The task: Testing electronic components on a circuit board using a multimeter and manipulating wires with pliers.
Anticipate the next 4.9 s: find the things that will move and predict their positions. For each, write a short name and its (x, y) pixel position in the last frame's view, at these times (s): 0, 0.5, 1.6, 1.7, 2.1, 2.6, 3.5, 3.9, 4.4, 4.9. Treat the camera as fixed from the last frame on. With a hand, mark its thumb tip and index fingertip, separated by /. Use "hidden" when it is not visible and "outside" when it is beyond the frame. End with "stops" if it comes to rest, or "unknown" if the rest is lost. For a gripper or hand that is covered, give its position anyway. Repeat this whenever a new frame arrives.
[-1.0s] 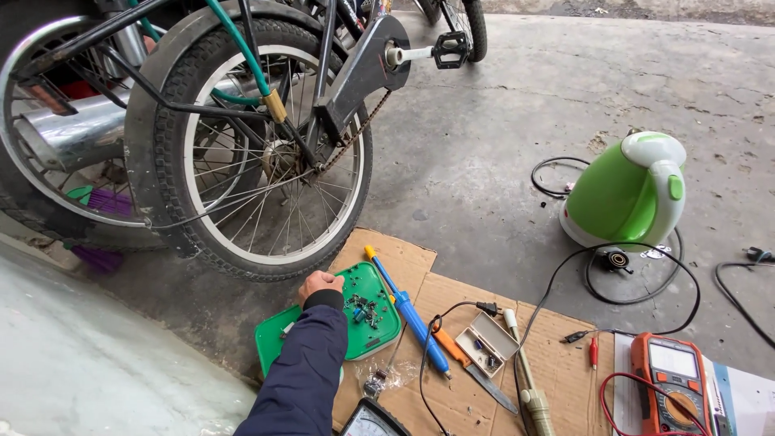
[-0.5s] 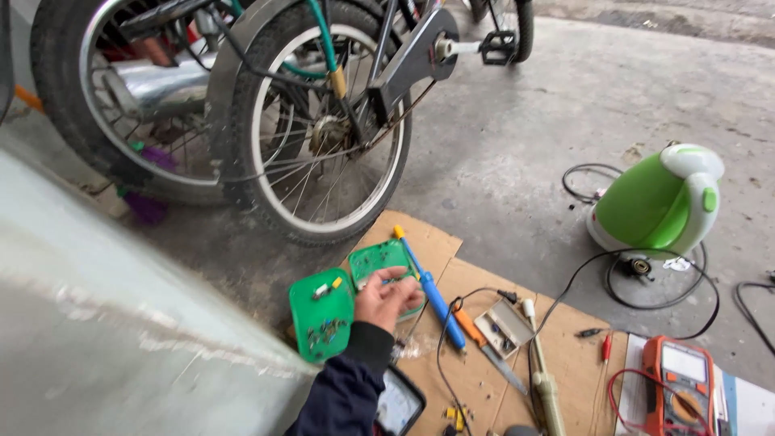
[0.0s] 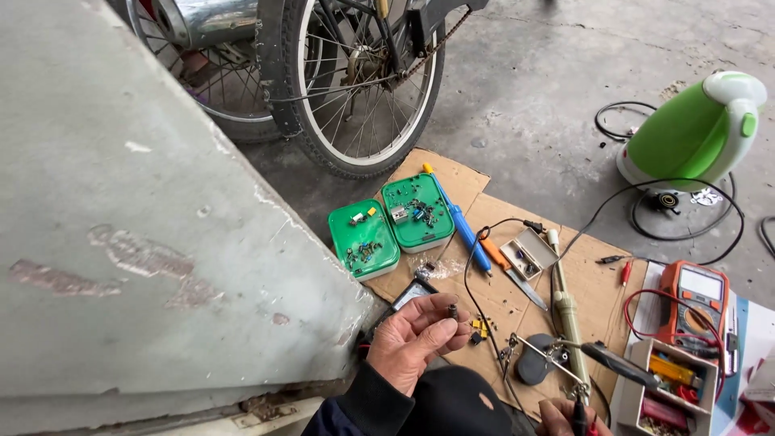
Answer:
small black cylindrical capacitor: (452, 311) (439, 323) (441, 326) (441, 326) (444, 333) (441, 341) (448, 339) (447, 340) (448, 341) (478, 333)
red and black multimeter probes: (584, 418) (560, 427) (553, 426) (552, 426) (553, 429) (550, 430) (546, 431) (544, 432) (542, 431) (537, 378)
left hand: (448, 326)/(451, 302) (436, 341)/(436, 315) (440, 346)/(441, 316) (440, 346)/(441, 317) (451, 354)/(445, 324) (455, 358)/(453, 330) (454, 358)/(457, 332) (454, 359)/(457, 332) (453, 359)/(457, 332) (476, 345)/(486, 330)
right hand: (548, 405)/(548, 411) (529, 417)/(530, 417) (522, 417)/(524, 416) (522, 418)/(524, 416) (520, 418)/(522, 420) (519, 421)/(523, 418) (516, 422)/(518, 420) (514, 423)/(516, 420) (512, 423)/(514, 420) (504, 370)/(501, 363)

